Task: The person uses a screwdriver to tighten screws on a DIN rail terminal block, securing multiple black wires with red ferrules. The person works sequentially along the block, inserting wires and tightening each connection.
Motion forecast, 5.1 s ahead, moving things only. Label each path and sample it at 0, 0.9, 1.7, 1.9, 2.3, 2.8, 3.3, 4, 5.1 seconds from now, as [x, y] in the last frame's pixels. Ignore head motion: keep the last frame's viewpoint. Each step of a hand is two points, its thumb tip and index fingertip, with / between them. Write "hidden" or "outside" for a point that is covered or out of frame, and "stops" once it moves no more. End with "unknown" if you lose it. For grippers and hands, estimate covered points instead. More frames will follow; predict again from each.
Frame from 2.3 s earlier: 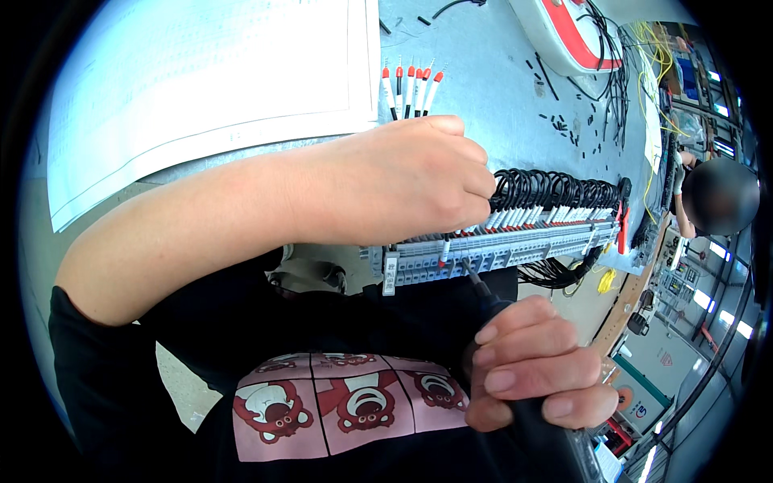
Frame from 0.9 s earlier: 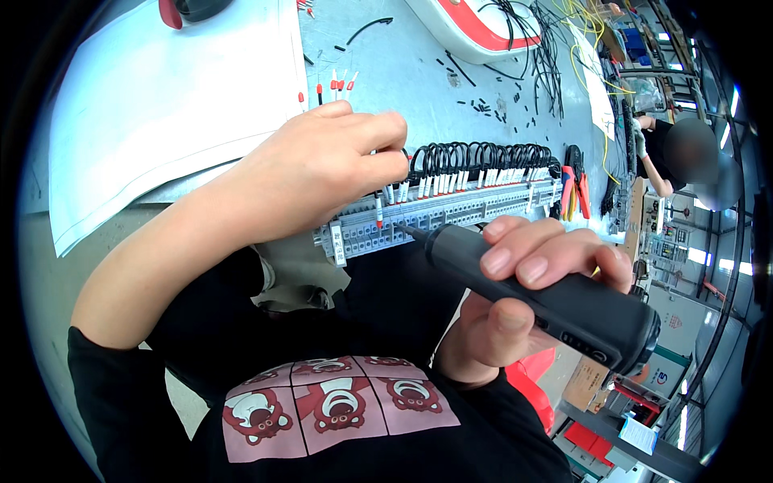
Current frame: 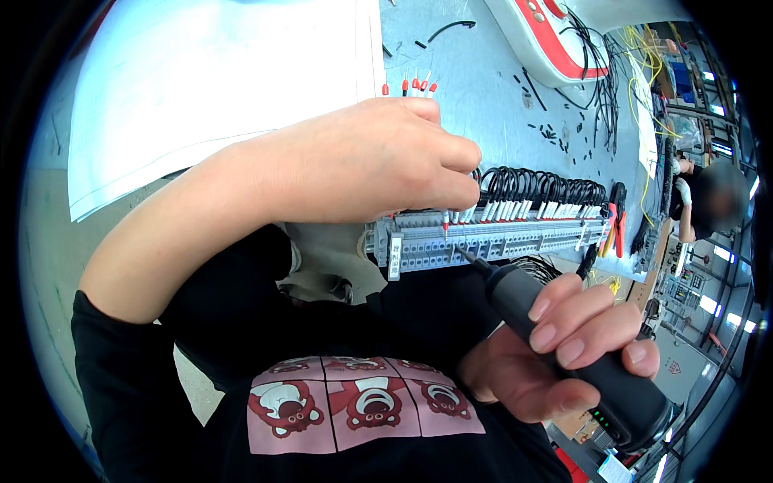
dark gray electric screwdriver: [568, 350] [548, 329] [539, 331] [540, 334] [541, 330] [536, 325] [544, 327] [553, 336] hidden
left hand: [404, 197]/[439, 194] [424, 201]/[419, 193] [440, 216]/[437, 209] [437, 213]/[438, 208] [441, 213]/[446, 207] [433, 213]/[442, 205] [441, 207]/[438, 203] [440, 205]/[442, 203] [431, 214]/[432, 206]
right hand: [586, 420]/[653, 349] [587, 440]/[652, 365] [540, 412]/[643, 381] [546, 422]/[625, 375] [553, 408]/[638, 381] [556, 413]/[642, 380] [577, 421]/[649, 357] [567, 414]/[645, 352] unknown

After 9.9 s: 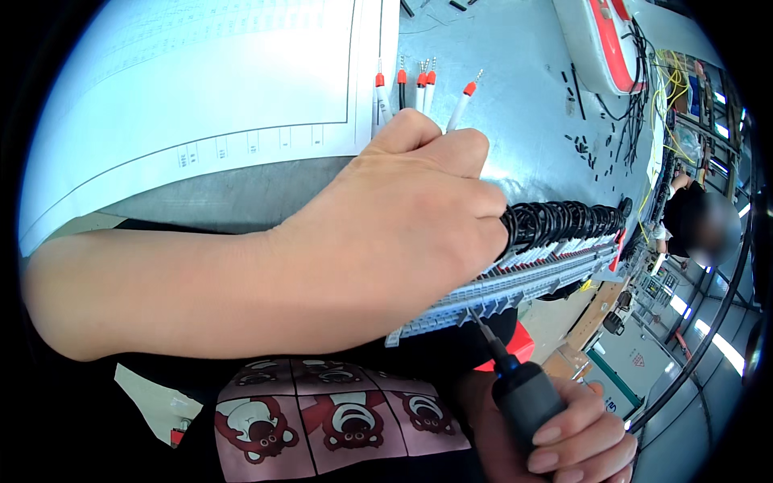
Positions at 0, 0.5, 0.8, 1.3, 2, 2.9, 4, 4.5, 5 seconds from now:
dark gray electric screwdriver: [534, 417] [532, 422] [534, 424] [538, 426] [540, 422] [563, 442] [604, 396] [602, 401] [608, 404]
left hand: [451, 259]/[441, 258] [456, 262]/[450, 255] [457, 261]/[450, 256] [458, 263]/[451, 254] [457, 263]/[450, 254] [459, 248]/[461, 245] [448, 253]/[459, 254] [501, 212]/[529, 190] [514, 186]/[535, 186]
right hand: outside outside outside outside/[596, 478] outside/[595, 461] outside/[605, 454] [631, 417]/[657, 386] [621, 413]/[648, 388] [625, 422]/[658, 387]

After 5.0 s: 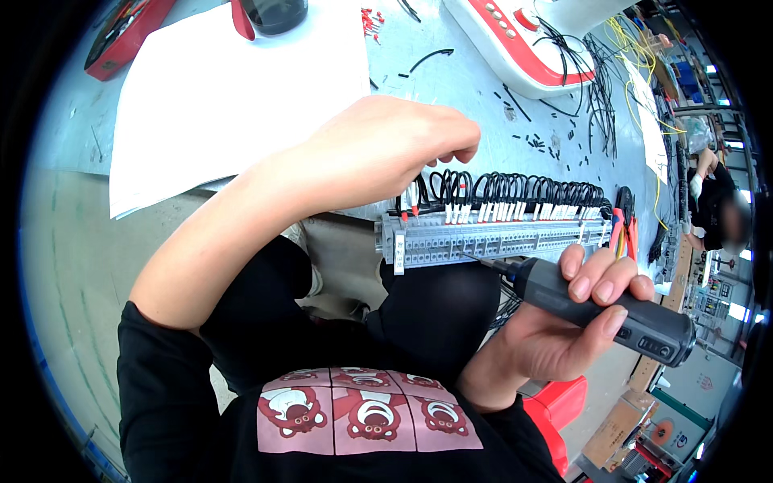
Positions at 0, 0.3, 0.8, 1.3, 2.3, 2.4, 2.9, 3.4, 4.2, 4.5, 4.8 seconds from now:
dark gray electric screwdriver: [592, 305] [577, 290] [573, 293] [569, 303] [545, 308] [545, 308] [540, 302] [537, 298] [515, 293] [488, 293] [487, 294]
black wire with red ferrule: [414, 194] [413, 194] [421, 209] [449, 211] [447, 218] [447, 219] [445, 216] [446, 216] hidden hidden hidden
left hand: [436, 153]/[451, 150] [399, 157]/[418, 162] [401, 188]/[413, 188] [430, 198]/[434, 188] [424, 206]/[424, 196] [424, 206]/[424, 196] [421, 210]/[419, 200] [428, 209]/[426, 198] [434, 216]/[424, 212] stops
right hand: [621, 318]/[650, 276] [607, 308]/[639, 262] [606, 317]/[637, 271] [596, 332]/[633, 289] [545, 337]/[619, 295] [543, 337]/[620, 295] [537, 338]/[607, 298] [541, 334]/[610, 305] [515, 330]/[588, 313] [462, 350]/[550, 327] [458, 354]/[545, 328]

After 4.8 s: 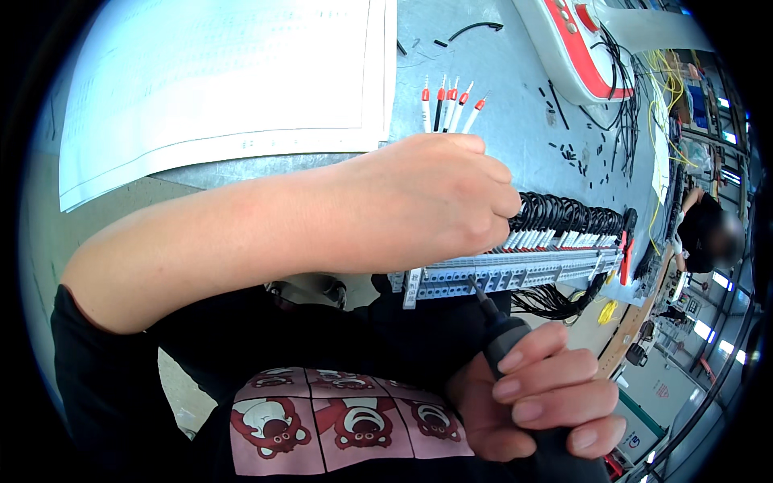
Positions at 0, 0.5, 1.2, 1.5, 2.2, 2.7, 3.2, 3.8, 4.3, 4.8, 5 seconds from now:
dark gray electric screwdriver: [534, 386] [539, 385] [537, 392] [581, 392] [568, 401] [568, 400] [552, 381] [554, 381] [545, 370] stops
black wire with red ferrule: [449, 254] [449, 254] [449, 254] [449, 254] [444, 247] [458, 237] hidden hidden hidden hidden hidden
left hand: [460, 236]/[451, 233] [460, 237]/[452, 231] [459, 234]/[449, 230] [438, 205]/[451, 213] [431, 229]/[437, 223] [436, 220]/[438, 213] [436, 230]/[432, 223] [452, 232]/[446, 224] [450, 243]/[445, 236] [454, 240]/[449, 230] [453, 236]/[449, 228]
right hand: [497, 453]/[584, 431] [511, 442]/[587, 423] [506, 448]/[577, 428] [568, 449]/[633, 411] [550, 447]/[626, 411] [543, 446]/[621, 409] [542, 438]/[610, 409] [543, 437]/[613, 408] [557, 454]/[624, 418] [531, 436]/[606, 407] [521, 446]/[595, 415]

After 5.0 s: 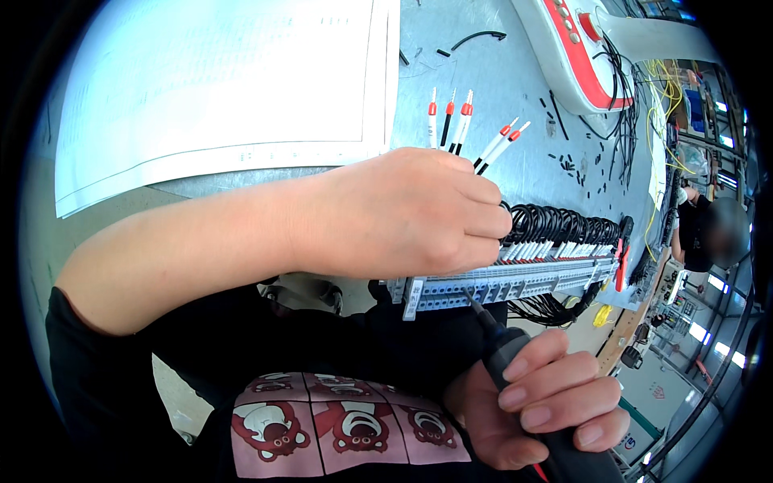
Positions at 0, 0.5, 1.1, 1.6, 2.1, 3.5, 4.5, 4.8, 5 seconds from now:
dark gray electric screwdriver: [537, 392] [538, 402] [544, 405] [571, 419] [575, 435] [577, 276] [596, 341] [582, 347] [566, 335]
left hand: [454, 251]/[450, 244] [456, 251]/[452, 245] [453, 250]/[453, 246] [446, 241]/[457, 237] [464, 239]/[461, 234] [492, 210]/[496, 189] [462, 175]/[470, 162] [460, 186]/[462, 147] [473, 189]/[464, 143]
right hand: [516, 463]/[587, 432] [511, 462]/[588, 431] [522, 458]/[589, 427] [510, 446]/[594, 426] [543, 460]/[610, 420] [604, 261]/[600, 252] [627, 341]/[640, 318] [613, 350]/[633, 322] [594, 337]/[617, 308]

